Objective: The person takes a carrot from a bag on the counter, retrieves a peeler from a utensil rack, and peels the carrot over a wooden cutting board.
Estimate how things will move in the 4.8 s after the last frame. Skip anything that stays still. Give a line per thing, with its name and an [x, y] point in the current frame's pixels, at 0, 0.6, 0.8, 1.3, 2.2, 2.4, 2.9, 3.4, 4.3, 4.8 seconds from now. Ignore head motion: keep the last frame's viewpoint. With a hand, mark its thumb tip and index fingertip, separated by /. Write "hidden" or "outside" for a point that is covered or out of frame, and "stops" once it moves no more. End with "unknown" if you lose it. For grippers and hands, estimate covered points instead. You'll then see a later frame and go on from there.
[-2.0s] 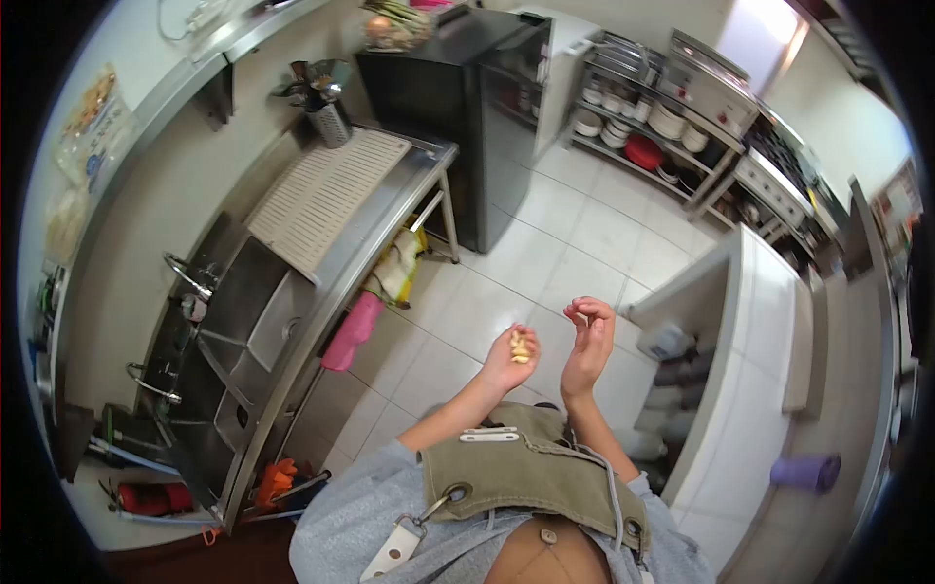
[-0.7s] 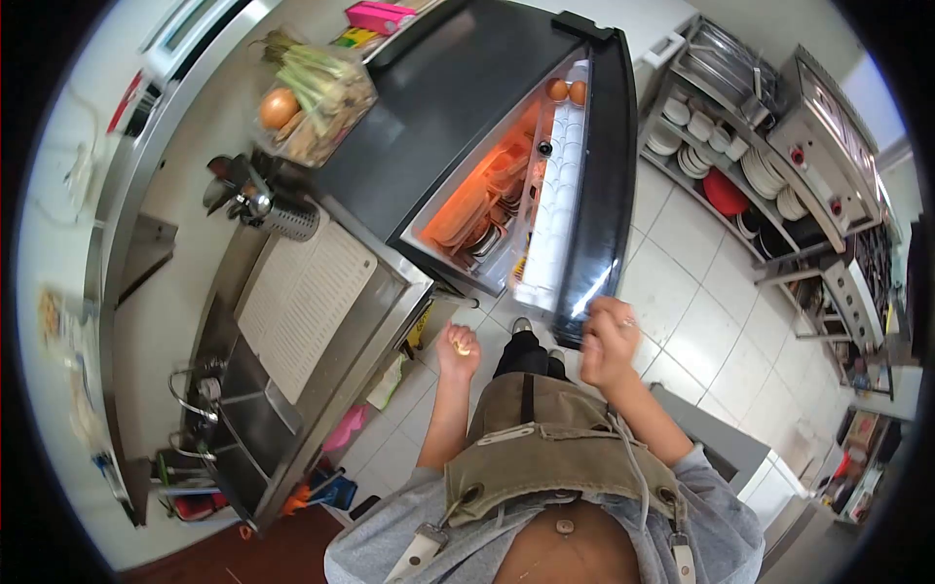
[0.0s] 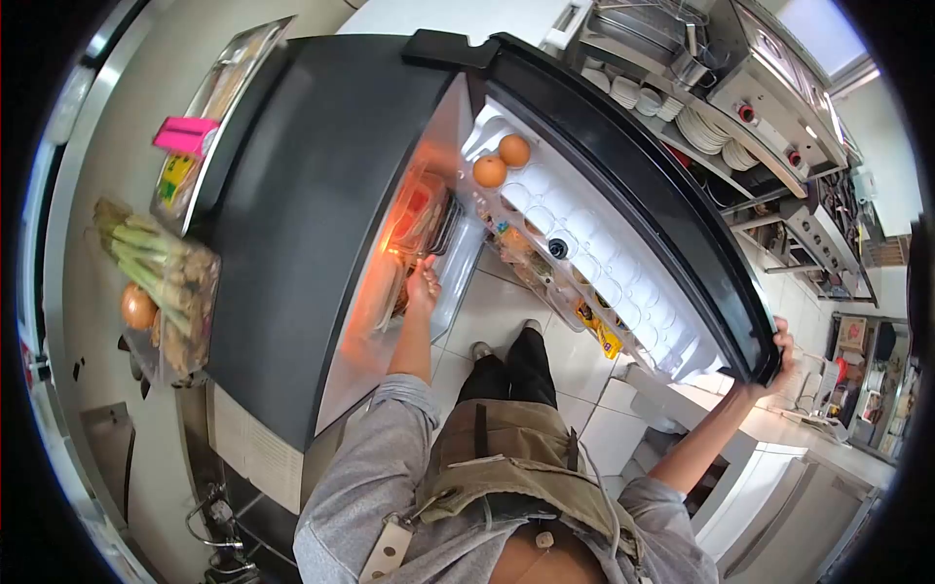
black mini fridge door: [628, 219] [624, 134] [610, 141] [554, 140] stops
clear plastic food container with clip lid: [419, 212] [419, 212] [419, 212] [423, 209] [426, 209] [428, 215] [462, 234] [452, 238] [464, 232] [475, 232]
left hand: [419, 258]/[432, 256] [408, 211]/[415, 222] [403, 211]/[409, 220] [399, 218]/[403, 223] [398, 216]/[400, 216] [400, 229]/[405, 230] [415, 261]/[422, 263] [416, 265]/[421, 267] [444, 266]/[451, 270] [461, 264]/[468, 255]
right hand: [792, 361]/[774, 342] [820, 250]/[809, 245] [814, 239]/[808, 213] [521, 295]/[515, 298] [422, 220]/[426, 224] [430, 225]/[434, 222] [473, 242]/[475, 240] [478, 253]/[481, 252] [469, 235]/[469, 237] [476, 227]/[473, 232]

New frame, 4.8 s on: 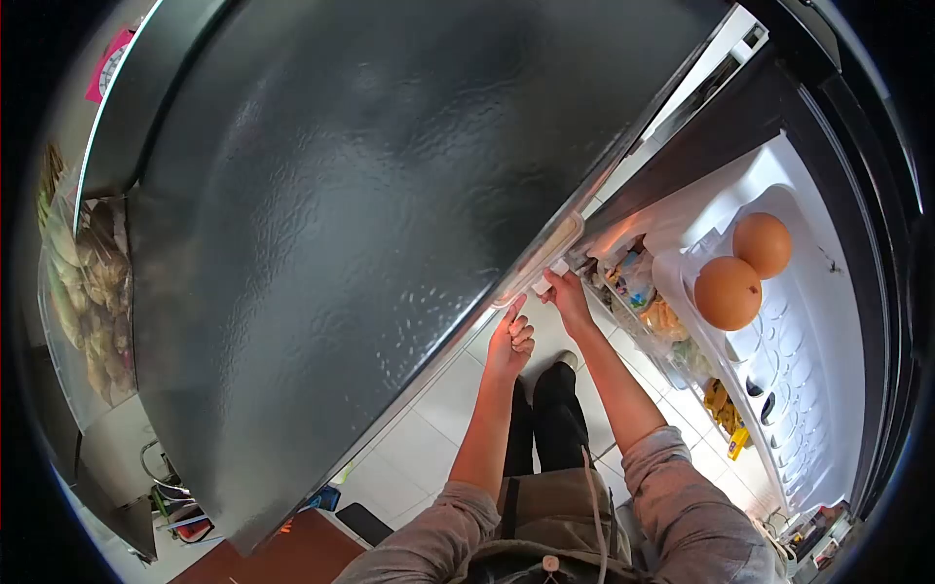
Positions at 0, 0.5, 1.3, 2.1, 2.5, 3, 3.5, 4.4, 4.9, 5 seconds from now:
clear plastic food container with clip lid: [541, 255] [545, 247] [537, 270] [527, 256] [527, 255] [521, 246] [525, 252] [520, 241] [523, 245] [525, 247]
left hand: [510, 307]/[522, 297] [523, 302]/[538, 297] [506, 296]/[523, 300] [507, 304]/[523, 307] [509, 311]/[524, 313] [501, 305]/[518, 306] [503, 309]/[518, 306] [522, 295]/[533, 291] [514, 298]/[524, 294] [494, 306]/[502, 306]
right hand: [547, 268]/[540, 273] [564, 265]/[554, 262] [559, 203]/[567, 195] [546, 180]/[556, 190] [557, 200]/[557, 204] [553, 269]/[549, 268] [548, 270]/[541, 284] [552, 265]/[544, 279] [547, 264]/[535, 269] [549, 261]/[538, 265]

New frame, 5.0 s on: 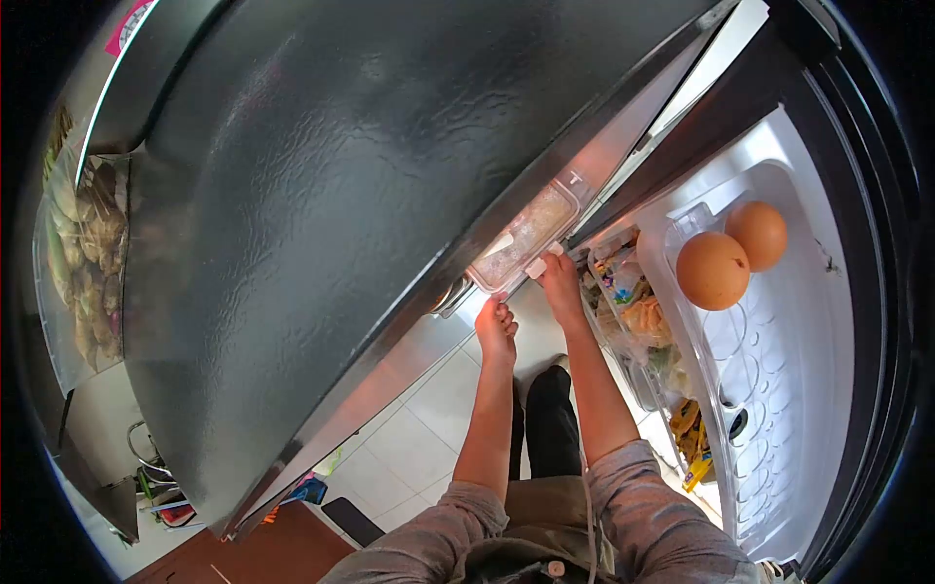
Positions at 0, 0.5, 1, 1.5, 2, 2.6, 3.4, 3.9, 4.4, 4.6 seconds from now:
peeled garlic cloves: hidden hidden [475, 285] [526, 299] [548, 267] [574, 229] hidden hidden hidden hidden
clear plastic food container with clip lid: [523, 237] [540, 234] [530, 229] [515, 228] [511, 219] [521, 226] [507, 221] [508, 208] [530, 202] [529, 201]
left hand: [489, 294]/[497, 294] [451, 258]/[460, 261] [462, 267]/[471, 273] [511, 283]/[522, 272] [516, 231]/[532, 220] [485, 261]/[503, 243] [468, 269]/[480, 266] [471, 255]/[478, 254] [478, 253]/[482, 244] [472, 247]/[481, 241]
right hand: [547, 251]/[535, 255] [564, 244]/[560, 239] [558, 250]/[550, 244] [545, 247]/[531, 249] [546, 239]/[539, 233] [539, 250]/[539, 251] [535, 256]/[551, 245] [546, 230]/[561, 219] [565, 219]/[582, 208] [560, 226]/[570, 210]

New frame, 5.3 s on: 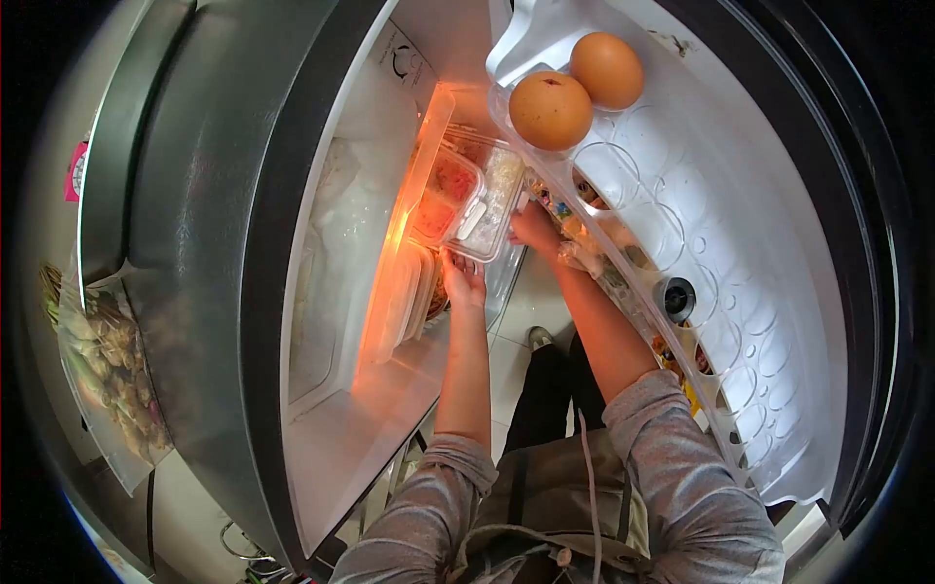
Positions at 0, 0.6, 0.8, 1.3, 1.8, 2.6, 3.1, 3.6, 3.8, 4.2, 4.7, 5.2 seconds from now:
black mini fridge door: [738, 234] [738, 234] [738, 234] [738, 234] [738, 234] [738, 234] [738, 234] [738, 234] [738, 234] [738, 234] [758, 209] [741, 218]
clear plastic food container with clip lid: [467, 196] [462, 203] [468, 207] [475, 205] [479, 210] [495, 226] [490, 201] [464, 184] [451, 180] [452, 180] [453, 167] hidden
left hand: [439, 249]/[449, 242] [471, 251]/[484, 247] [474, 252]/[485, 248] [476, 256]/[486, 250] [476, 255]/[486, 252] [475, 251]/[485, 251] [475, 251]/[487, 247] [453, 236]/[470, 230] [441, 225]/[470, 217] [437, 223]/[466, 229] [429, 180]/[444, 180] [507, 453]/[501, 445]
right hand: [512, 211]/[520, 206] [482, 162]/[485, 144] [478, 133]/[489, 141] [481, 133]/[496, 135] [475, 126]/[487, 122] [487, 156]/[493, 134] [488, 205]/[501, 173] [474, 205]/[498, 167] [467, 200]/[489, 162] [577, 354]/[585, 338] [711, 390]/[719, 388] [712, 418]/[716, 408]

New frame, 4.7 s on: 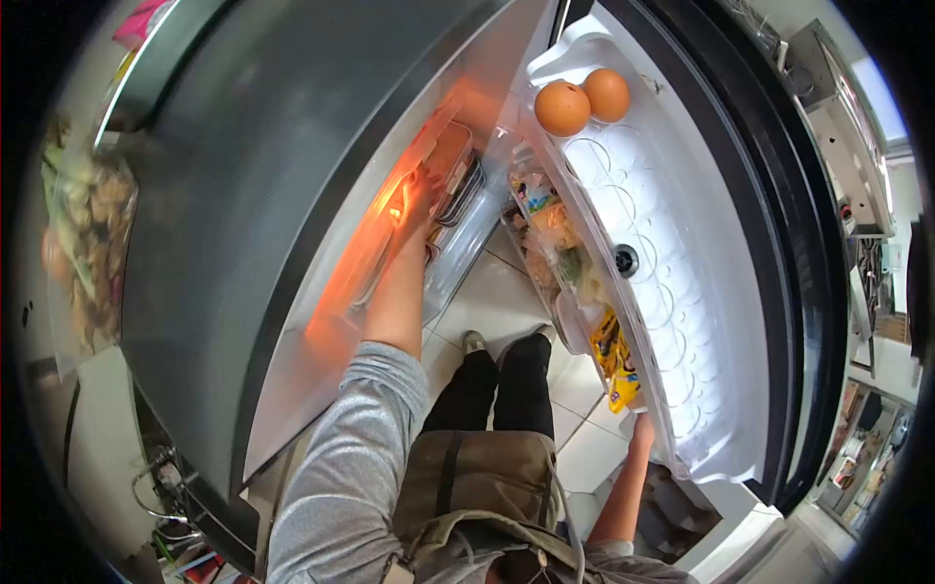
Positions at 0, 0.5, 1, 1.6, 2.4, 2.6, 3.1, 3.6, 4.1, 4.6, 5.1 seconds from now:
black mini fridge door: [701, 248] [682, 245] [615, 279] [452, 355] [570, 429] stops
left hand: [419, 163]/[431, 167] [436, 438]/[430, 431] [348, 494]/[324, 467] outside unknown
right hand: [638, 412]/[645, 412] [638, 432]/[642, 424] [533, 451]/[534, 432] [518, 469]/[531, 433] [557, 476]/[563, 471] [542, 505]/[541, 501] [521, 574]/[518, 567] outside outside outside outside

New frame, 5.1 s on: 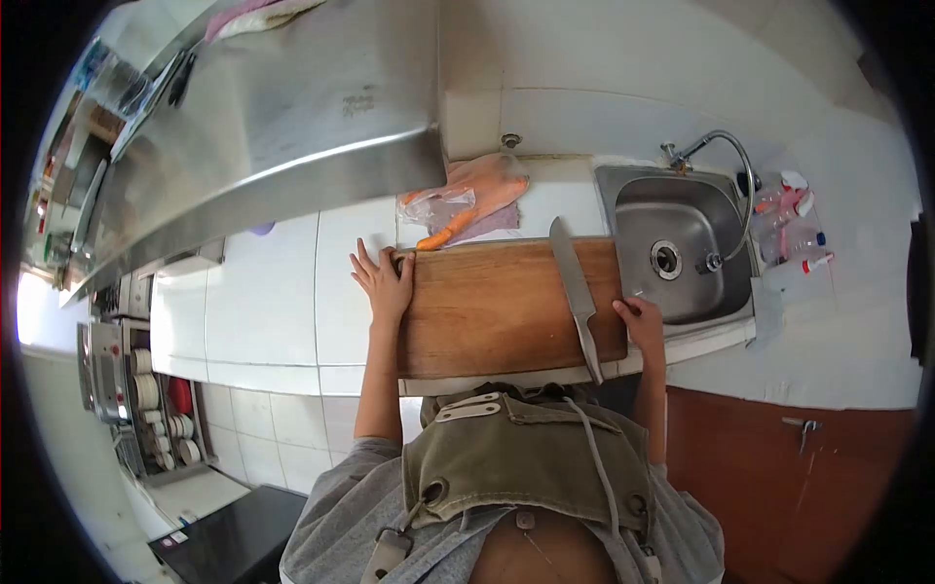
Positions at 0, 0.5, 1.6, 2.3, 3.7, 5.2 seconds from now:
long orange carrot: [451, 228] [471, 214] [473, 224] [486, 251] [483, 289] [483, 290]
clear plastic bag of carrots: [467, 194] [461, 194] [495, 202] [467, 207] stops
left hand: [411, 257]/[391, 251] [441, 229]/[427, 214] [456, 244]/[441, 242] [478, 298]/[483, 267] [426, 303]/[424, 285] [497, 293]/[486, 291]
right hand: [616, 303]/[624, 303] [607, 296]/[623, 274] [527, 259]/[523, 240] [526, 281]/[524, 254] [537, 284]/[529, 271] [560, 292]/[559, 284]

